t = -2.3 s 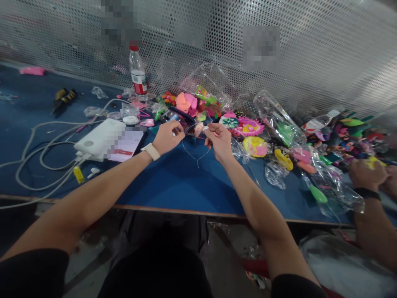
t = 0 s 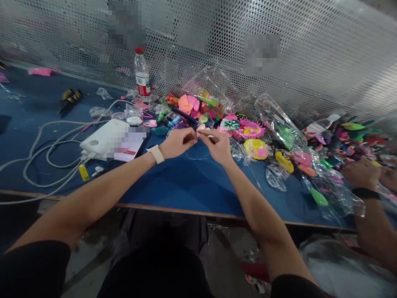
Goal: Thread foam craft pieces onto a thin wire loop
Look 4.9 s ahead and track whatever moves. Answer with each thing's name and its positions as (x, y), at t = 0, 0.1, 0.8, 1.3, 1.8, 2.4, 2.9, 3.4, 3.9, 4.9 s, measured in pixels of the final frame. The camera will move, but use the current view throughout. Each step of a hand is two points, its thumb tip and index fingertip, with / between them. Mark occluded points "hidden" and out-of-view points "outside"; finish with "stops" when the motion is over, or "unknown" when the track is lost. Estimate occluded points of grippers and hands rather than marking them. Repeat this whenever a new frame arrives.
right hand: (199, 135)/(197, 132) (199, 135)/(199, 129) (200, 136)/(196, 134) (198, 138)/(197, 139) (198, 138)/(197, 137) (197, 137)/(197, 134) (197, 138)/(197, 134) (195, 142)/(196, 136) (196, 137)/(200, 141) (201, 138)/(197, 137)

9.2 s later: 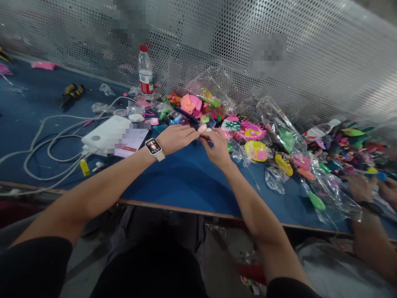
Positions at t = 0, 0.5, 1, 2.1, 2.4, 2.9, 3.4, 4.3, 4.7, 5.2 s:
thin wire loop: hidden (200, 143) (196, 149) (195, 159) (195, 158) (194, 155) (195, 154) stops
left hand: (193, 137)/(198, 135) (194, 127)/(195, 112) (193, 128)/(194, 127) (196, 133)/(197, 135) (196, 133)/(199, 128) (195, 132)/(195, 131) (195, 131)/(197, 131) (195, 131)/(199, 131) (197, 133)/(204, 131) (197, 133)/(204, 130)
right hand: (200, 137)/(198, 138) (217, 126)/(213, 129) (208, 128)/(207, 131) (200, 136)/(199, 142) (201, 134)/(200, 140) (201, 132)/(199, 135) (201, 132)/(199, 135) (203, 132)/(200, 134) stops

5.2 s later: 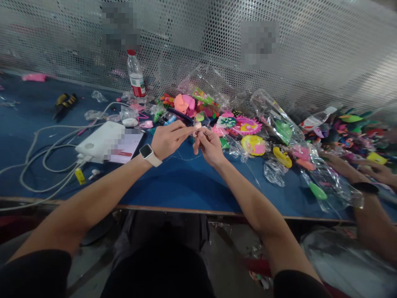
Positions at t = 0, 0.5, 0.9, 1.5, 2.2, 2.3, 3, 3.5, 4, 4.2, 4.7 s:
left hand: (190, 132)/(197, 129) (191, 133)/(196, 131) (194, 133)/(196, 133) (193, 136)/(196, 134) (194, 139)/(196, 134) (196, 142)/(196, 136) (197, 135)/(191, 140) (192, 136)/(194, 134) (192, 137)/(193, 136) (193, 139)/(191, 139) (193, 137)/(195, 133)
right hand: (199, 131)/(195, 135) (196, 134)/(195, 135) (196, 136)/(194, 137) (194, 138)/(194, 140) (197, 133)/(197, 137) (196, 135)/(197, 139) (192, 142)/(191, 146) (196, 137)/(196, 139) (195, 138)/(194, 140) (196, 139)/(193, 141) (196, 132)/(197, 136)

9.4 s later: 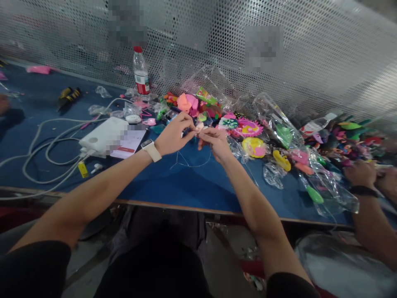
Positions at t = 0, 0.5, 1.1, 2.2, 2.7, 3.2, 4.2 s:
thin wire loop: (194, 156) (185, 159) (183, 160) stops
left hand: (194, 132)/(193, 134) (191, 141)/(183, 145) (188, 146)/(183, 146) (178, 139)/(177, 132) (178, 138)/(177, 132) (183, 131)/(181, 128) (186, 121)/(187, 105)
right hand: (197, 134)/(198, 137) (190, 145)/(194, 149) (190, 149)/(192, 152) (248, 170)/(250, 174) (249, 171)/(251, 176) (268, 187)/(271, 199) (223, 122)/(217, 124)

